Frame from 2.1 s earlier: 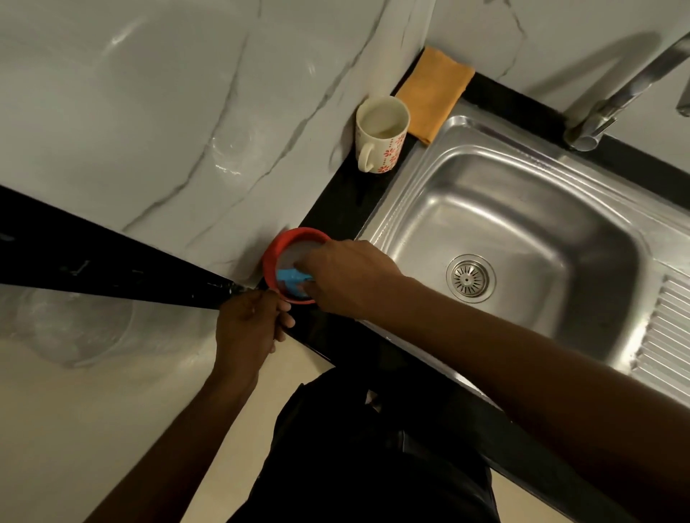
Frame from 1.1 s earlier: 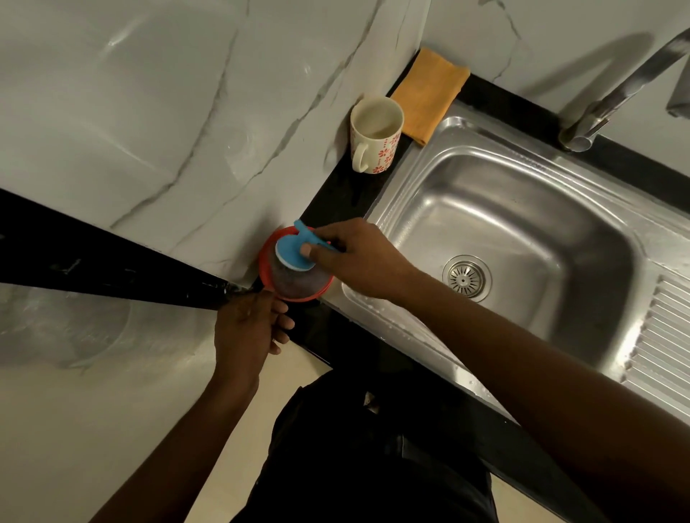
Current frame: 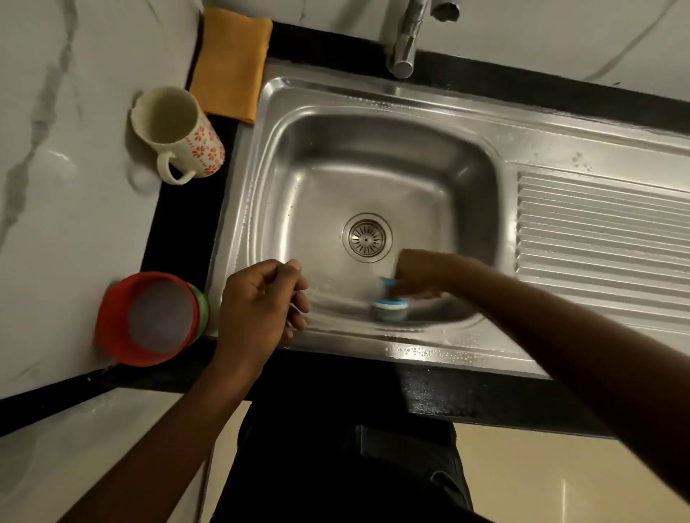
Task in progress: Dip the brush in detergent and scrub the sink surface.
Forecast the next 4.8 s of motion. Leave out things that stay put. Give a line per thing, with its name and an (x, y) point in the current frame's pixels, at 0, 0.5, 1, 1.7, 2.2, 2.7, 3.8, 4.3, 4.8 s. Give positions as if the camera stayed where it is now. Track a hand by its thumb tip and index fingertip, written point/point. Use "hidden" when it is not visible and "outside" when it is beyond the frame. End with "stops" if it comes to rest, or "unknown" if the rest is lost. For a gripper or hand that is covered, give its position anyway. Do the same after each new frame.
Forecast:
blue dish brush: (391, 301) (383, 295) (371, 292) (438, 302) (445, 299) (436, 295) (341, 291) (330, 289) (363, 292)
left hand: (293, 262)/(303, 289) (286, 260)/(296, 284) (291, 262)/(300, 286) (290, 276)/(303, 300) (306, 276)/(316, 299) (316, 274)/(326, 300) (285, 278)/(297, 304) (283, 283)/(294, 307) (253, 296)/(267, 317)
right hand: (389, 293)/(408, 294) (382, 291)/(393, 292) (371, 289)/(381, 286) (432, 294)/(439, 290) (438, 293)/(458, 288) (439, 296)/(440, 280) (345, 292)/(363, 296) (334, 287)/(353, 288) (365, 293)/(382, 298)

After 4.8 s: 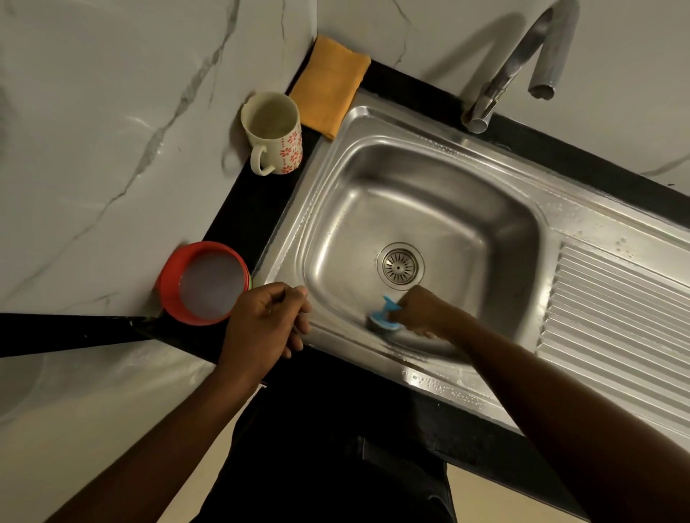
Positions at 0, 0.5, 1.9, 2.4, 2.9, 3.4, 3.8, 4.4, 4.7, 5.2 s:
blue dish brush: (388, 315) (289, 244) (248, 245) (393, 199) (481, 222) (429, 195) (364, 177) (381, 193) (442, 220) (365, 193)
left hand: (301, 288)/(307, 311) (241, 309)/(256, 332) (208, 323)/(244, 339) (325, 258)/(345, 285) (355, 238)/(371, 259) (354, 248)/(367, 268) (357, 256)/(368, 276) (354, 263)/(363, 282) (359, 266)/(372, 284) (349, 270)/(360, 289)
right hand: (390, 316)/(405, 325) (290, 242)/(292, 238) (254, 257)/(252, 247) (404, 194)/(397, 187) (488, 241)/(488, 230) (432, 209)/(444, 202) (382, 195)/(374, 190) (393, 203)/(382, 189) (446, 232)/(444, 206) (370, 203)/(364, 178)

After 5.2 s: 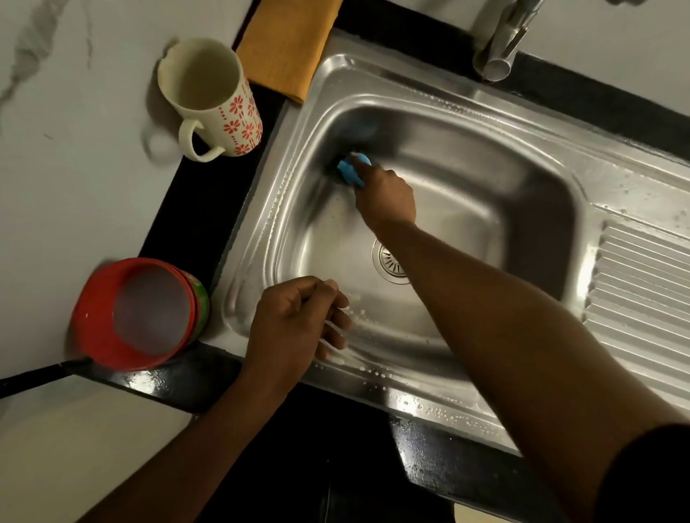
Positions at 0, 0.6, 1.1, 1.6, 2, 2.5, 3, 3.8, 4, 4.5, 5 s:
blue dish brush: (353, 171) (494, 200) (498, 194) (503, 276) (430, 241) (153, 279) (121, 320) (179, 273) (294, 247) (543, 249) (523, 286)
left hand: (329, 283)/(345, 308) (345, 285)/(361, 313) (336, 293)/(352, 321) (335, 287)/(354, 320) (296, 308)/(313, 338) (189, 341)/(236, 369) (165, 352)/(212, 364) (165, 353)/(223, 361) (208, 337)/(258, 344) (335, 283)/(372, 309) (387, 289)/(422, 315)
right hand: (359, 184)/(350, 152) (504, 210)/(501, 200) (496, 211)/(518, 198) (507, 289)/(513, 262) (434, 244)/(426, 239) (158, 278)/(156, 255) (113, 324)/(132, 297) (189, 263)/(198, 273) (306, 239)/(294, 260) (548, 261)/(557, 248) (543, 282)/(543, 271)

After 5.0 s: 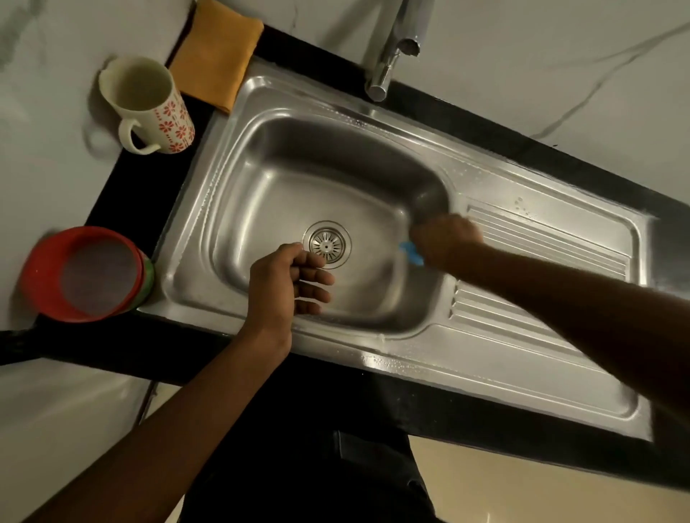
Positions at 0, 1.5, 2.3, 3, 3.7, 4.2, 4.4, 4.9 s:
blue dish brush: (412, 252) (372, 229) (392, 207) (338, 224) (386, 214) (385, 206) (309, 183) (286, 185)
left hand: (297, 246)/(325, 264) (293, 259)/(317, 275) (285, 229)/(305, 249) (267, 227)/(287, 245) (255, 224)/(276, 242) (262, 223)/(282, 241) (260, 221)/(280, 237) (254, 223)/(275, 240)
right hand: (423, 247)/(425, 240) (375, 235)/(386, 226) (384, 222)/(394, 214) (339, 240)/(346, 216) (381, 229)/(391, 217) (377, 212)/(390, 214) (309, 199)/(317, 178) (290, 200)/(297, 174)

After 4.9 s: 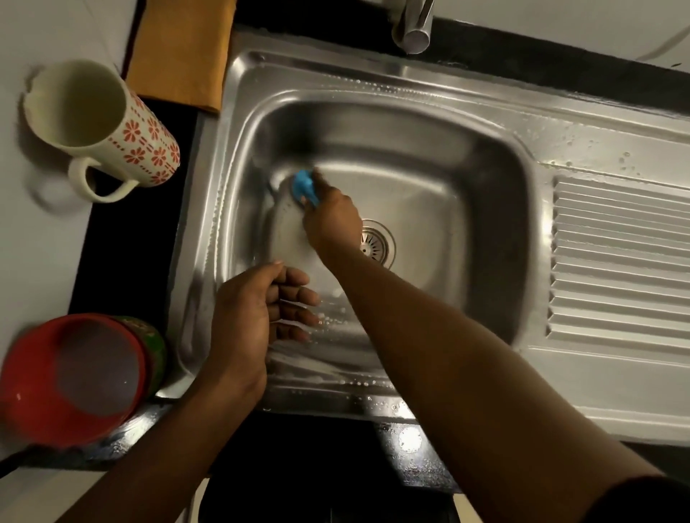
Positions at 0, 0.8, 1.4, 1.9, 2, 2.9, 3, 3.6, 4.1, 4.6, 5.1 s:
blue dish brush: (305, 188) (322, 222) (352, 177) (309, 189) (284, 268) (399, 184) (363, 205) (405, 179) (428, 184) (432, 241) (370, 314)
left hand: (277, 263)/(307, 281) (251, 253)/(278, 271) (234, 261)/(260, 277) (232, 264)/(259, 282) (233, 267)/(262, 286) (249, 266)/(278, 285) (257, 265)/(285, 285) (269, 260)/(294, 280) (283, 253)/(309, 274) (300, 266)/(324, 287) (285, 258)/(310, 276)
right hand: (314, 206)/(316, 171) (325, 231)/(325, 197) (352, 191)/(358, 161) (302, 201)/(308, 173) (290, 278)/(280, 243) (389, 196)/(399, 182) (359, 217)/(368, 198) (396, 186)/(409, 171) (421, 198)/(434, 189) (437, 252)/(441, 223) (382, 323)/(369, 294)

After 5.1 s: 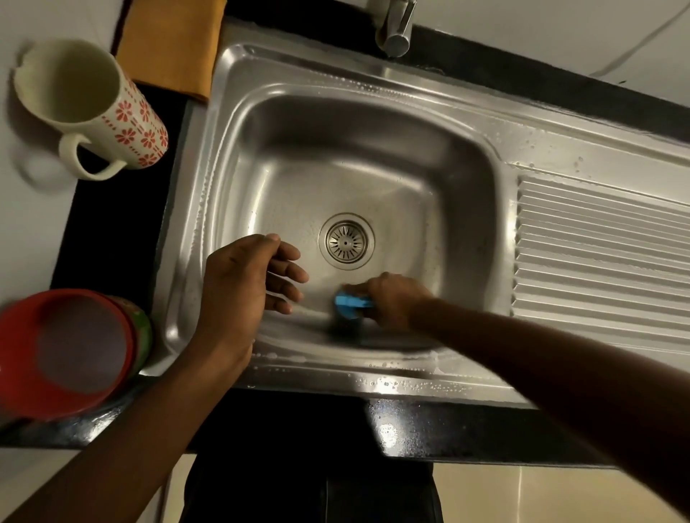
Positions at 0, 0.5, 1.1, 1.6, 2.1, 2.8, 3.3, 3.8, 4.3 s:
blue dish brush: (350, 303) (298, 299) (294, 283) (414, 237) (403, 251) (394, 303) (413, 207) (293, 291) (307, 299)
left hand: (272, 241)/(296, 259) (264, 238)/(288, 258) (266, 238)/(293, 257) (285, 241)/(309, 260) (274, 236)/(298, 255) (266, 244)/(292, 264) (228, 266)/(256, 285) (235, 273)/(265, 295) (229, 296)/(260, 314)
right hand: (362, 311)/(349, 284) (301, 303)/(294, 284) (301, 294)/(294, 272) (409, 242)/(428, 239) (405, 257)/(418, 247) (398, 314)/(407, 297) (420, 220)/(427, 215) (296, 301)/(309, 301) (315, 311)/(307, 280)

